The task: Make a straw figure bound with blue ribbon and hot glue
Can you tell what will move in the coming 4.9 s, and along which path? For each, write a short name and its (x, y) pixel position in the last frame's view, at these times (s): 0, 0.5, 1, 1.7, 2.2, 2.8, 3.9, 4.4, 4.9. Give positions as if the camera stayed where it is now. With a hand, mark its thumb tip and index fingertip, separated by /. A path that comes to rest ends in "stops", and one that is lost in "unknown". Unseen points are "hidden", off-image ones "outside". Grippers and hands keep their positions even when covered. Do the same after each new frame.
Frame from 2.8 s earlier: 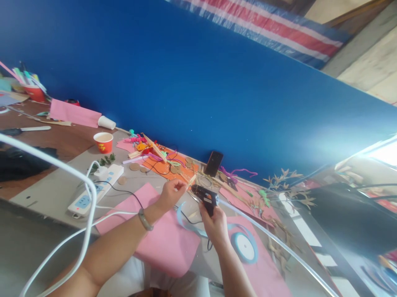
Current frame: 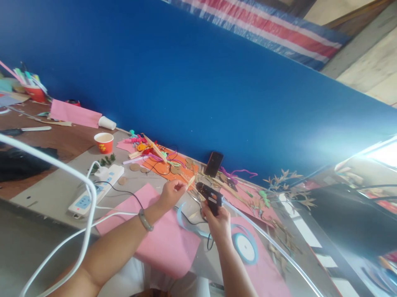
black hot glue gun: (210, 196) (217, 195) (213, 197) (204, 197) stops
right hand: (203, 202)/(204, 208) (214, 199)/(209, 199) (205, 200)/(202, 200) (198, 200)/(195, 209) (197, 200)/(197, 215) (196, 200)/(198, 217) (197, 202)/(196, 209) stops

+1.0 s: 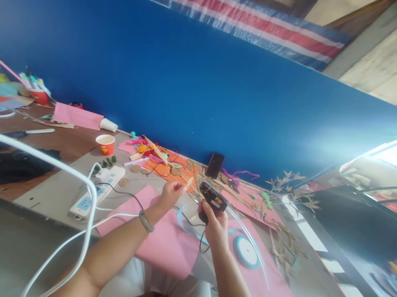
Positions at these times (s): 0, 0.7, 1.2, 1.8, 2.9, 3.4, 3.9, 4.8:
black hot glue gun: (213, 199) (204, 199) (203, 199) (202, 199) (203, 199) (202, 200) (202, 201) (220, 210)
right hand: (205, 202)/(202, 202) (198, 202)/(195, 211) (198, 202)/(198, 217) (196, 202)/(198, 219) (197, 204)/(196, 211) (197, 204)/(197, 211) (197, 204)/(196, 209) (208, 212)/(207, 217)

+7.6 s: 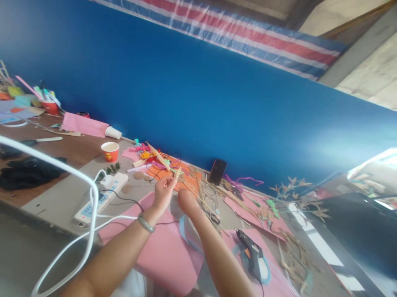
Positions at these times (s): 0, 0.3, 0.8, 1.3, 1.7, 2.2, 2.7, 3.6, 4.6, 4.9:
small straw figure: (177, 174) (181, 177) (185, 179) (186, 180) (186, 181) (188, 182) (189, 182) (194, 188) stops
left hand: (176, 180)/(175, 181) (179, 182)/(178, 184) (182, 186)/(181, 189) (183, 186)/(182, 189) (184, 187)/(183, 190) (184, 188)/(183, 190) (185, 189)/(184, 191) (187, 194)/(187, 195) stops

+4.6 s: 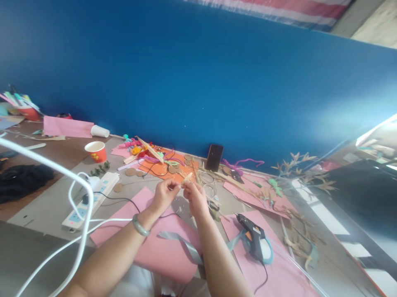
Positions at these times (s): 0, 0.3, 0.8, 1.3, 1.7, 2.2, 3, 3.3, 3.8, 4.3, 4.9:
left hand: (179, 186)/(179, 188) (178, 186)/(179, 188) (178, 186)/(178, 188) (178, 186)/(178, 188) (178, 186)/(178, 188) (178, 186)/(178, 188) (182, 185)/(180, 188) (180, 180)/(182, 185) (173, 184)/(175, 185) (169, 182)/(171, 183) (174, 176)/(175, 182)

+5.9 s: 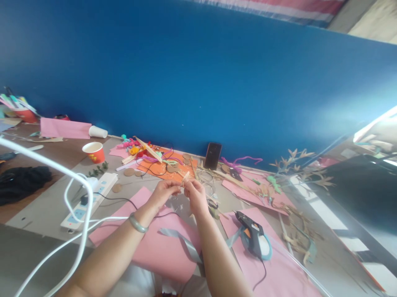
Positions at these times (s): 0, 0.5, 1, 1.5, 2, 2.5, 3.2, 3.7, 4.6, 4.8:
small straw figure: (185, 177) (180, 172) (167, 166) (165, 166) (166, 166) (170, 167) stops
black-handled scissors: (213, 207) (213, 207) (213, 207) (213, 207) (213, 207) (213, 207) (213, 207) (213, 207) (201, 209) (204, 197)
long straw stick: hidden hidden (188, 184) (188, 184) (188, 184) (188, 184) (188, 184) (188, 178) (191, 172) (191, 172)
left hand: (181, 187)/(181, 186) (178, 182)/(178, 180) (167, 173)/(166, 173) (165, 172)/(164, 172) (167, 174)/(166, 174) (170, 175)/(169, 175) stops
right hand: (186, 179)/(186, 184) (195, 175)/(192, 179) (247, 187)/(237, 191) (236, 204)/(243, 220) (201, 213)/(197, 211) (223, 186)/(223, 185) (212, 201)/(211, 201) (212, 192)/(210, 195) (216, 202)/(213, 206) (218, 193)/(215, 196)

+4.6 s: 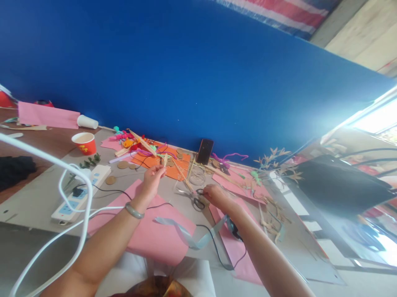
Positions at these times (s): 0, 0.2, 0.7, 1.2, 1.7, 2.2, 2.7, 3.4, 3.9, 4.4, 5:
small straw figure: (165, 162) (165, 162) (165, 161) (166, 162) (166, 163) (166, 163) (173, 164) (175, 166) (180, 169) stops
black-handled scissors: (195, 198) (197, 188) (200, 179) (199, 173) stops
small straw leaf piece: hidden hidden (197, 195) (188, 189) (200, 184) (200, 185) (191, 182) (184, 177) (183, 175) (185, 178) (185, 179)
left hand: (165, 168)/(164, 168) (166, 168)/(164, 168) (166, 168)/(164, 168) (167, 167)/(164, 168) (167, 168)/(165, 168) (167, 169)/(165, 169) (173, 173)/(171, 172) (174, 174)/(173, 173) (178, 177)/(177, 177) stops
right hand: (207, 193)/(205, 197) (209, 185)/(207, 187) (212, 184)/(210, 185) (194, 191)/(191, 192) (200, 186)/(203, 188) (203, 186)/(202, 185) (195, 180)/(195, 181) (186, 177)/(185, 182) (189, 175)/(186, 174) (190, 177)/(189, 175) (192, 175)/(189, 174)

